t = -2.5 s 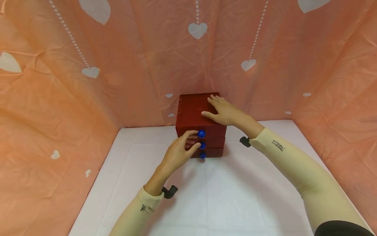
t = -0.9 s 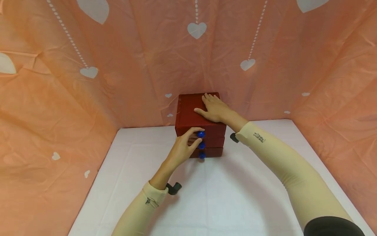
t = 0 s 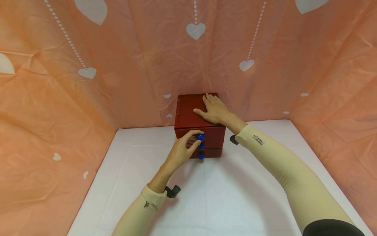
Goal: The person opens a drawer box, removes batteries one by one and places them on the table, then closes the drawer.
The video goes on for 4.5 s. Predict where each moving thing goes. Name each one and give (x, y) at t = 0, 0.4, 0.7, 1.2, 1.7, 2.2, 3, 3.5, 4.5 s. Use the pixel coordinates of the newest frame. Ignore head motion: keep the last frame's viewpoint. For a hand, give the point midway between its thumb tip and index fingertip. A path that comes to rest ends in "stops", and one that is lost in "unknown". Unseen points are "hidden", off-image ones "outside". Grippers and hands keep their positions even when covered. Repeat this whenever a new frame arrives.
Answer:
red drawer with blue knob: (200, 133) (200, 134) (200, 135) (201, 137) (201, 139) (201, 140) (202, 142) (202, 144) (202, 147)
left hand: (200, 138) (200, 140) (201, 143) (201, 148) (201, 152) (202, 155) (202, 159) (202, 163) (202, 171)

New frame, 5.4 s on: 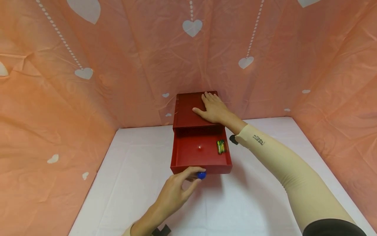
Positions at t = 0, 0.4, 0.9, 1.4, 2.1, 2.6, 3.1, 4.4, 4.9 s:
left hand: (201, 177) (202, 178) (202, 180) (202, 181) (200, 171) (205, 157) (208, 148) (215, 148) (217, 147)

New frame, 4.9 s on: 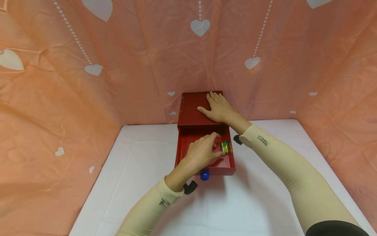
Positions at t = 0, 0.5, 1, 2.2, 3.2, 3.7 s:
green and gold battery: (223, 147) (223, 147) (223, 148) (219, 146) (206, 138) (196, 134)
left hand: (221, 146) (220, 147) (221, 148) (218, 148) (204, 141) (194, 137)

